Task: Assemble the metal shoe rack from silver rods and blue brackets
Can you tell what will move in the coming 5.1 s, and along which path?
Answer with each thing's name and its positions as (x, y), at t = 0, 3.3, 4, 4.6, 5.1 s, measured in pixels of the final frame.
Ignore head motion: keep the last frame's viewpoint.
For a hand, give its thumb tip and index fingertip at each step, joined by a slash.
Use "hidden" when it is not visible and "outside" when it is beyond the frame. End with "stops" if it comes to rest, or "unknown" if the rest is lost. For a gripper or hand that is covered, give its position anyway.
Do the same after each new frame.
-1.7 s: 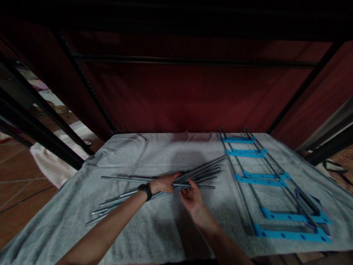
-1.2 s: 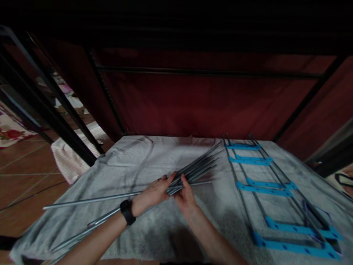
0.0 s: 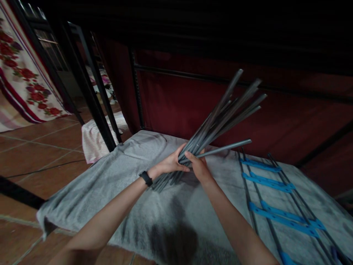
bundle of silver rods: (197, 141) (122, 174) stops
rack side frame with blue brackets: (276, 210) (276, 210) (279, 206) (217, 193) (215, 191)
left hand: (191, 171)/(189, 143) (184, 180)/(180, 172) (261, 228)/(258, 223) (200, 225)/(196, 218) (191, 212)/(190, 202)
right hand: (187, 154)/(190, 146) (294, 220)/(294, 211) (320, 245)/(315, 246) (247, 217)/(242, 213) (239, 216)/(237, 205)

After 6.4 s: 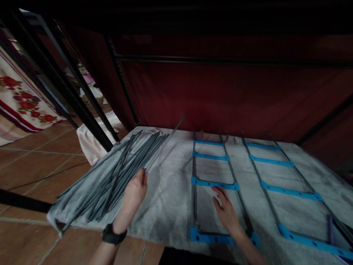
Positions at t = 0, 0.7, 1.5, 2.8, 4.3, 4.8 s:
silver rod: (152, 162) (258, 151) (238, 149) (217, 123) (222, 123) (225, 126)
left hand: (146, 177)/(148, 173) (180, 188)/(183, 186) (192, 187)/(193, 181) (193, 190)/(195, 186) (192, 196)/(193, 189) (192, 197)/(194, 189)
right hand: (215, 198)/(212, 189) (245, 149)/(245, 160) (223, 147)/(227, 159) (197, 151)/(204, 160) (190, 169)/(192, 174) (189, 168)/(192, 173)

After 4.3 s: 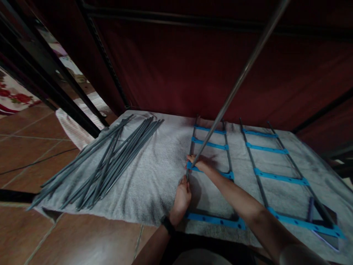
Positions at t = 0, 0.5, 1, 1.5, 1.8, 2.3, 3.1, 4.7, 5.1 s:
silver rod: (226, 107) (231, 110) (222, 70) stops
silver rod: hidden hidden hidden hidden (113, 158) (198, 144) (173, 70) (202, 60) (201, 61)
left hand: (187, 183)/(188, 176) (187, 183)/(188, 176) (154, 170)/(155, 166) unknown
right hand: (186, 156)/(187, 162) (184, 156)/(187, 161) (198, 161)/(197, 160) (206, 168)/(203, 167) (206, 164)/(202, 164) (197, 142)/(195, 141) (214, 136)/(212, 135) (225, 153)/(224, 146) unknown

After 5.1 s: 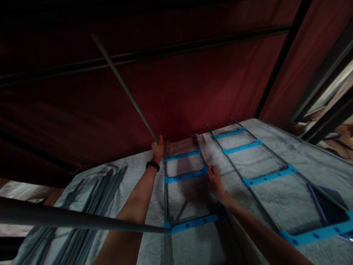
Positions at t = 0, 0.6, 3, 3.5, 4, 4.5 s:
rack side frame with blue brackets: (193, 202) (194, 203) hidden (253, 171) (253, 174) (253, 176)
silver rod: (94, 222) (94, 222) hidden (211, 240) stops
silver rod: (131, 98) (121, 106) (157, 182) (160, 177) (158, 177) (157, 176)
left hand: (162, 134)/(163, 145) (161, 136)/(158, 137) (158, 192)/(161, 183) (156, 184)/(161, 178) unknown

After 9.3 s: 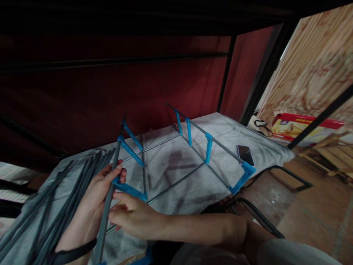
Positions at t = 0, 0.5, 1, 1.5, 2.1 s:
rack side frame with blue brackets: (128, 180) (82, 215) (50, 236) (50, 231) (53, 229)
left hand: (126, 168)/(123, 163) (65, 203)/(73, 189) (26, 222)/(40, 205) (19, 218)/(31, 206) (25, 216)/(39, 202)
right hand: (108, 217)/(104, 204) (162, 207)/(156, 204) (154, 199)/(150, 202) (156, 198)/(152, 202) (159, 198)/(154, 202)

